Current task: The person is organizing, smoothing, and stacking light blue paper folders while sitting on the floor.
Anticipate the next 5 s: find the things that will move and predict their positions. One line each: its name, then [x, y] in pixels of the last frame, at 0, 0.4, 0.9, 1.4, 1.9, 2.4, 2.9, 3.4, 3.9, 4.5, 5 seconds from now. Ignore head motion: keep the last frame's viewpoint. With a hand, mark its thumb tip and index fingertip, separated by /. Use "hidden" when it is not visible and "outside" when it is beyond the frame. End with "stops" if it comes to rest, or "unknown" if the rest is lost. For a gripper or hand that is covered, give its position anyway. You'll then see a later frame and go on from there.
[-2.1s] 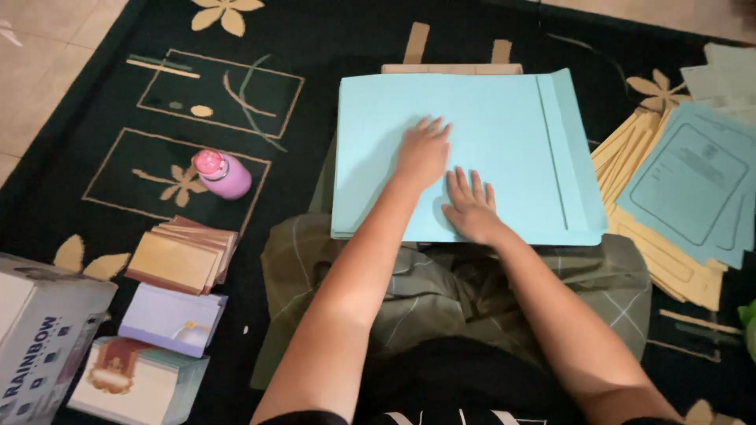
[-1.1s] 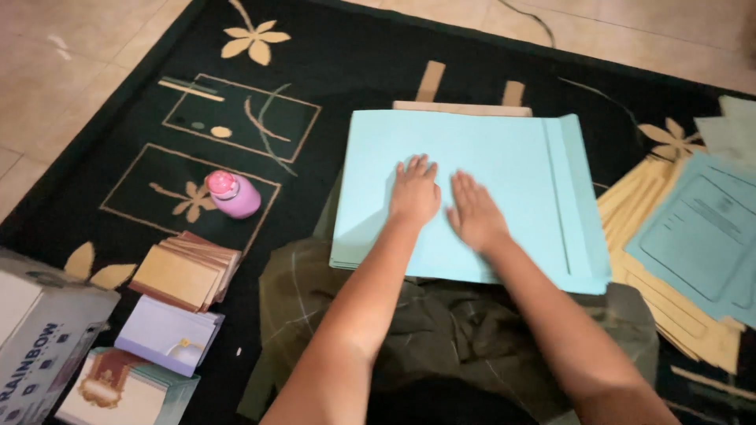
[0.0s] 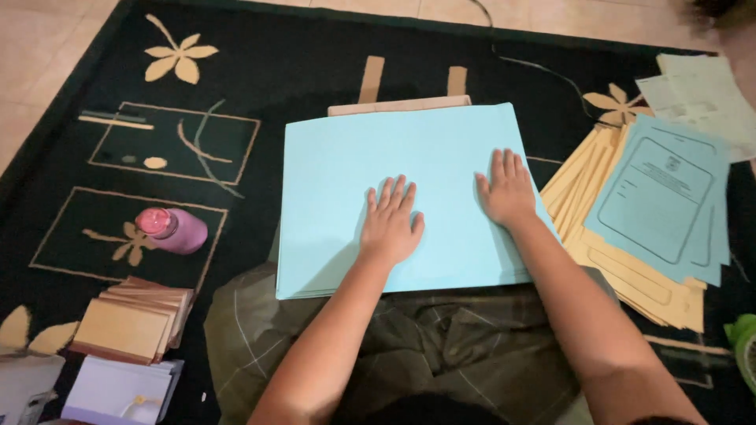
light blue paper folder: [408, 198] [403, 198] [407, 191] [407, 200] [414, 191] [423, 184] [422, 202] [422, 193] [429, 191] [419, 194] [410, 203]
left hand: [418, 217]/[410, 186] [413, 214]/[405, 184] [416, 214]/[406, 184] [415, 210]/[405, 179] [415, 216]/[405, 187] [425, 207]/[408, 185] [427, 127]/[412, 100] [440, 164]/[422, 135] [446, 239]/[440, 211] [424, 124]/[410, 100] [433, 154]/[426, 129]
right hand: [478, 174]/[499, 153] [470, 153]/[490, 137] [508, 237]/[529, 211] [471, 123]/[486, 109] [470, 212]/[486, 185] [469, 212]/[485, 186] [471, 214]/[484, 188] [473, 216]/[482, 191] [478, 223]/[488, 198] [467, 210]/[484, 181] [466, 218]/[484, 190]

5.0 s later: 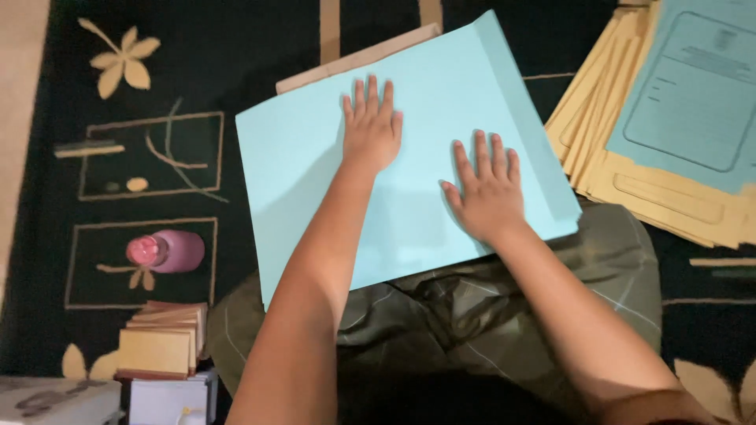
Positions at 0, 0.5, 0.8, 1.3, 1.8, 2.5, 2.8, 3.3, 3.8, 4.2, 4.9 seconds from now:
light blue paper folder: [397, 168] [381, 162] [363, 176] [360, 178] [360, 178] [360, 178] [360, 178] hidden hidden hidden hidden
light blue paper folder: [695, 92] [695, 92] [695, 92] [675, 85] [677, 84] [567, 70] [392, 168] [418, 98] [432, 127] [430, 133] [429, 135]
left hand: [397, 114]/[384, 84] [472, 193]/[470, 161] [510, 181]/[503, 148] [522, 180]/[507, 142] [520, 177]/[507, 137] [452, 164]/[468, 157] [358, 201]/[356, 176] [331, 188]/[311, 155] [375, 206]/[363, 172] [383, 216]/[365, 170] [384, 216]/[368, 171]
right hand: [446, 183]/[462, 142] [485, 199]/[511, 169] [525, 233]/[531, 202] [577, 135]/[614, 116] [600, 139]/[618, 120] [545, 185]/[528, 127] [370, 282]/[353, 248] [504, 168]/[510, 146] [540, 167]/[554, 142] [527, 173]/[539, 149] [518, 174]/[532, 154]

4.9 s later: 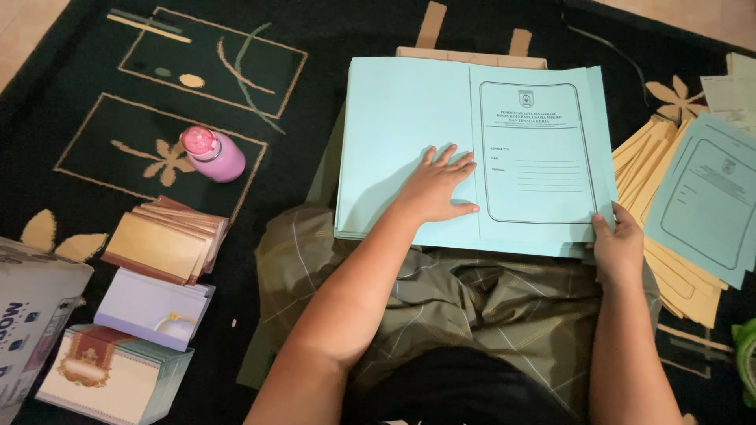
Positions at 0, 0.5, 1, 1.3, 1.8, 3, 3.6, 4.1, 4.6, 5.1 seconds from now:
light blue paper folder: [536, 157] [535, 157] [530, 154] [531, 151] [529, 154] [481, 159] [473, 163] [470, 162] [458, 165] [460, 165]
left hand: [475, 208]/[471, 165] [476, 205]/[471, 164] [475, 202]/[469, 162] [475, 201]/[470, 161] [474, 205]/[470, 165] [529, 133]/[548, 108] [471, 147]/[471, 122] [470, 147]/[468, 121] [468, 146]/[466, 119] [470, 147]/[464, 117]
right hand: [599, 218]/[610, 206] [596, 219]/[606, 209] [592, 218]/[599, 206] [595, 217]/[603, 206] [596, 214]/[602, 206] [449, 202]/[452, 179] [492, 194]/[511, 171] [554, 207]/[578, 188] [537, 113]/[550, 93] [550, 144]/[565, 127]

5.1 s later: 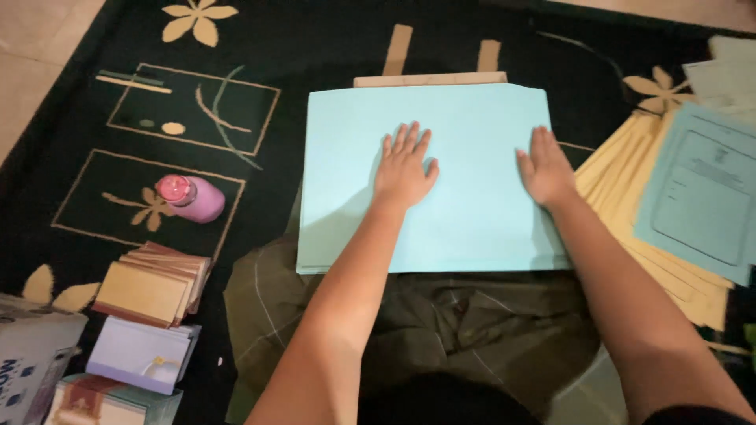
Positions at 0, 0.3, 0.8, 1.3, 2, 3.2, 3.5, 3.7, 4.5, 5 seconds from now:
light blue paper folder: [431, 179] [435, 164] [438, 174] [448, 167] [437, 160] [435, 168] [438, 162] [438, 158] [435, 188] [428, 164]
left hand: [434, 163]/[427, 133] [431, 159]/[424, 133] [427, 170]/[423, 145] [427, 169]/[426, 144] [437, 171]/[426, 144] [455, 162]/[440, 134] [450, 204]/[438, 175] [446, 183]/[436, 156] [445, 91]/[425, 66] [441, 166]/[433, 137]
right hand: [520, 151]/[538, 132] [516, 220]/[547, 194] [490, 124]/[519, 101] [471, 153]/[487, 123] [478, 190]/[504, 166] [476, 193]/[498, 170] [480, 193]/[500, 171] [480, 190]/[499, 168] [478, 189]/[502, 162] [473, 188]/[490, 164]

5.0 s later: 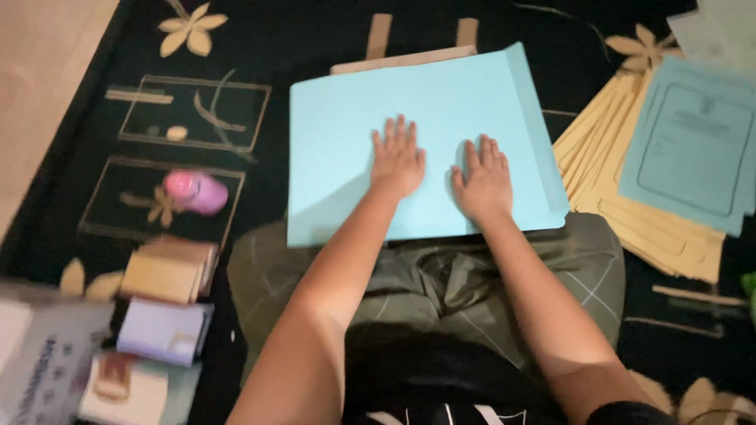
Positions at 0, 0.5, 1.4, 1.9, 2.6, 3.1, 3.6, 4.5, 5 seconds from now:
light blue paper folder: [419, 151] [420, 142] [352, 174] [352, 174] [352, 174] [352, 174] [352, 174] hidden hidden
light blue paper folder: [691, 144] [691, 144] [717, 136] [714, 142] [703, 139] [734, 88] [484, 161] [454, 143] [454, 144]
left hand: [421, 152]/[411, 125] [426, 192]/[420, 164] [553, 184]/[536, 145] [558, 179]/[536, 143] [553, 174]/[535, 137] [545, 168]/[531, 138] [408, 201]/[401, 174] [409, 193]/[397, 159] [419, 210]/[407, 164]
right hand: [454, 170]/[470, 144] [466, 206]/[475, 178] [615, 189]/[652, 172] [616, 194]/[651, 174] [643, 205]/[642, 174] [695, 137]/[689, 122] [451, 241]/[434, 227] [547, 196]/[556, 173] [543, 193]/[550, 170]

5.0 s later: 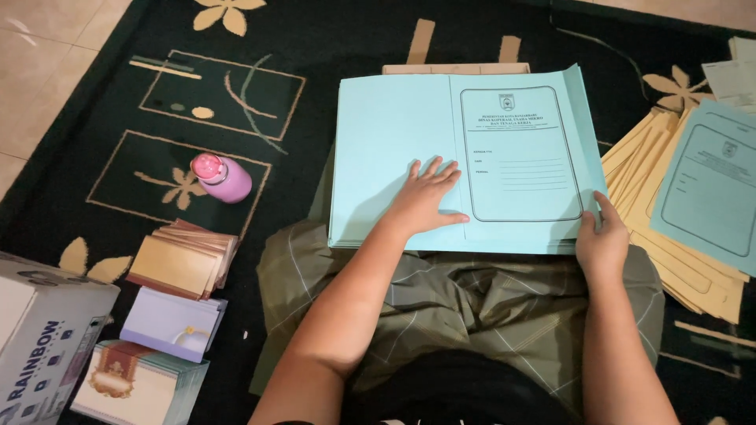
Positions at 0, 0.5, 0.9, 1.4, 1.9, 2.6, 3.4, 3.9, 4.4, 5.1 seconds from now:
light blue paper folder: [522, 159] [519, 157] [520, 158] [518, 156] [519, 152] [521, 132] [454, 160] stops
left hand: [466, 220]/[456, 174] [466, 221]/[457, 173] [467, 224]/[457, 173] [467, 224]/[457, 173] [467, 225]/[456, 174] [449, 199]/[462, 172] [425, 172]/[424, 150] [420, 172]/[425, 144] stops
right hand: [589, 219]/[597, 197] [580, 216]/[594, 203] [576, 209]/[596, 205] [571, 207]/[594, 206] [600, 190]/[587, 187] [467, 192]/[470, 163] [445, 208]/[453, 177] [430, 117]/[442, 90] [445, 166]/[451, 135] [436, 108]/[434, 81]

